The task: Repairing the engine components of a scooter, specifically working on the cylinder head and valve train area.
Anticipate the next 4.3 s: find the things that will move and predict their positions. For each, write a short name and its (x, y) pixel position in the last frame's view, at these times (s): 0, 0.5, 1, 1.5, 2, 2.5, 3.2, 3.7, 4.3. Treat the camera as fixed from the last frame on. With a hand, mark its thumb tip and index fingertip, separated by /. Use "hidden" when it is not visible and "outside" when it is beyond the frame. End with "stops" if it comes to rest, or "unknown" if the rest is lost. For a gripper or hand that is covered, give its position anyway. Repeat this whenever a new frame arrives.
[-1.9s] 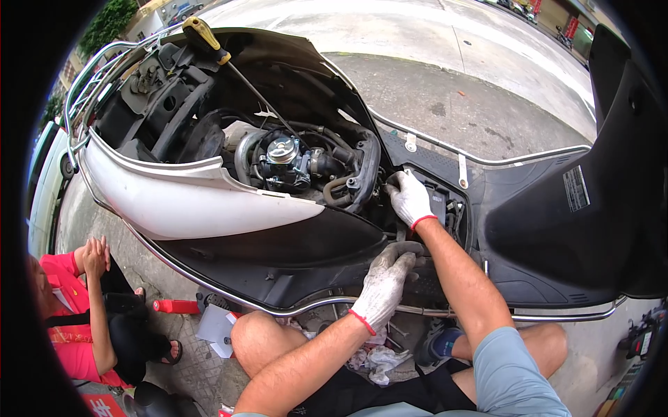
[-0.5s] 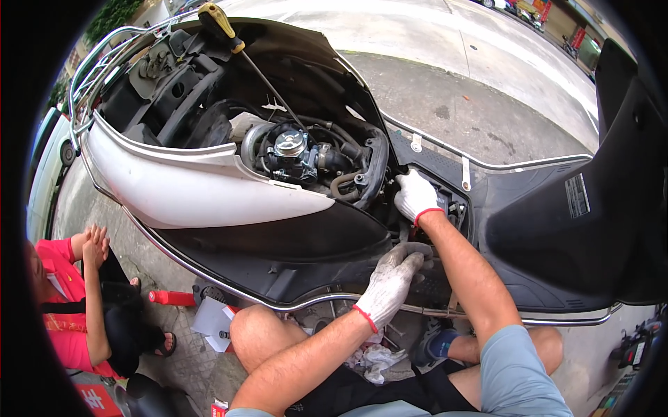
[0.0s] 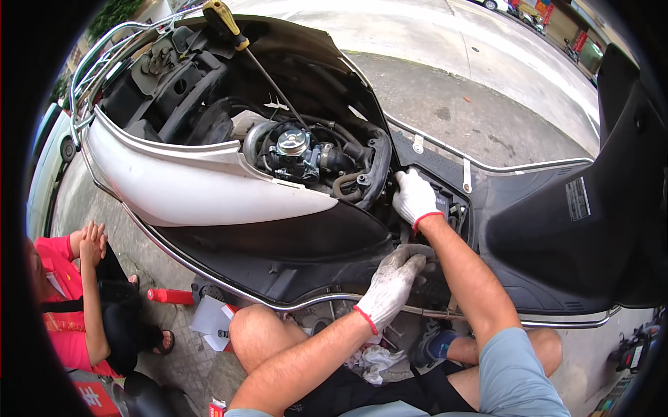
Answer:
left hand: (420, 258)/(429, 252) (421, 259)/(429, 253) (410, 252)/(418, 244) (397, 230)/(403, 219) (384, 251)/(389, 248) (370, 263)/(379, 258) (382, 268)/(384, 263) (391, 271)/(393, 264) (418, 261)/(439, 257)
right hand: (402, 191)/(401, 183) (392, 185)/(397, 178) (384, 196)/(389, 188) (453, 240)/(451, 230) (567, 354)/(560, 352) (494, 324)/(495, 319) (487, 313)/(488, 311) (520, 337)/(523, 334) (459, 289)/(464, 276)

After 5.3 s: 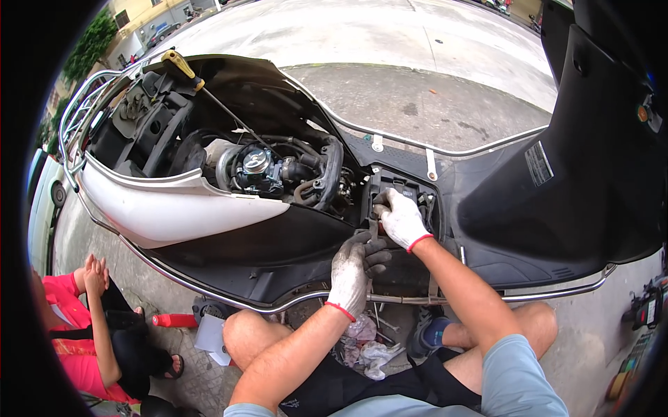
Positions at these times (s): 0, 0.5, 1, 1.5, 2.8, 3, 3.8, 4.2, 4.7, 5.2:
left hand: (360, 244)/(368, 234) (363, 245)/(374, 235) (364, 244)/(376, 236) (366, 245)/(377, 236) (366, 244)/(379, 237) (365, 243)/(379, 236) (366, 243)/(378, 236) (366, 243)/(379, 237) (361, 240)/(372, 233) (340, 232)/(360, 225)
right hand: (381, 208)/(383, 202) (357, 206)/(359, 199) (359, 203)/(362, 198) (359, 205)/(360, 198) (356, 205)/(364, 199) (359, 204)/(365, 199) (367, 207)/(365, 199) (365, 210)/(364, 203) (365, 203)/(367, 197) (361, 248)/(356, 235)

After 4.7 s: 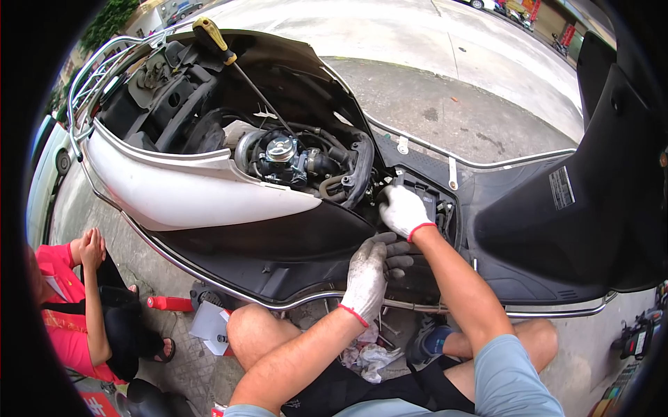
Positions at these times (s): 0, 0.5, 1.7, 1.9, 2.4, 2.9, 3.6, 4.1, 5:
silver metal socket: (475, 266) (475, 266) (475, 266) (475, 266) (475, 266) (475, 266) (475, 266) (481, 262) (490, 257)
left hand: (383, 242)/(394, 236) (362, 231)/(382, 227) (387, 241)/(393, 235) unknown
right hand: (387, 203)/(388, 198) (381, 250)/(377, 236) (380, 175)/(382, 170) (377, 171)/(381, 171) (385, 178)/(384, 170) (384, 178)/(385, 169) (369, 189)/(378, 190) (390, 206)/(399, 203) (465, 270)/(477, 252)

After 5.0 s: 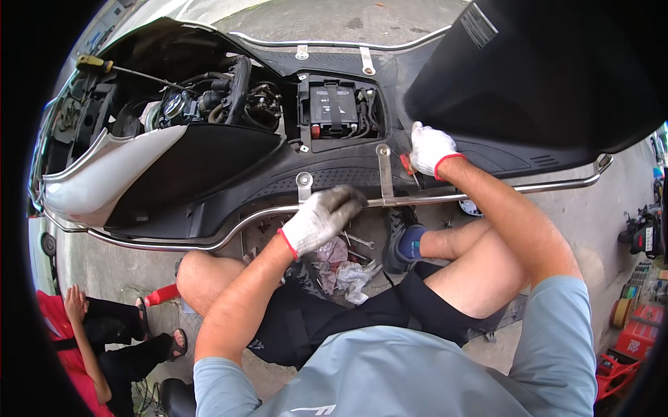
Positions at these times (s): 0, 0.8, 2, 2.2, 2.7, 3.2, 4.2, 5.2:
silver metal socket: (416, 127) (422, 101) (386, 126) (374, 157) (379, 172) hidden hidden (280, 85)
L-shaped metal socket wrench handle: hidden hidden (296, 174) (305, 173) (311, 176) (307, 194) (275, 85) (312, 125)
left hand: (352, 206)/(358, 203) (352, 253)/(353, 251) (299, 163)/(313, 169) (309, 166)/(318, 171) (320, 168)/(329, 170) (323, 146)/(329, 157) (235, 101)/(241, 92) (310, 185)/(303, 164)
right hand: (411, 156)/(420, 134) (405, 116)/(403, 116) (372, 140)/(356, 124) (356, 164)/(338, 141) (361, 183)/(340, 166) (347, 148)/(342, 125) (314, 83)/(317, 78) (297, 95)/(301, 89)

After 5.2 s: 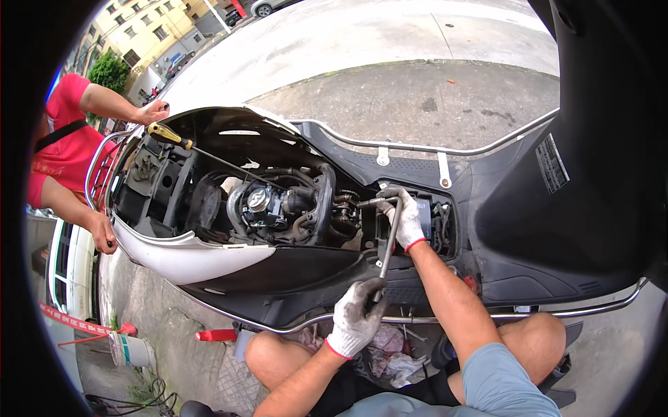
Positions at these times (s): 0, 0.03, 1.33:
L-shaped metal socket wrench handle: (391, 240) (392, 240) (388, 169)
left hand: (383, 300)/(379, 283) (384, 301)/(381, 283) (368, 97)/(373, 108)

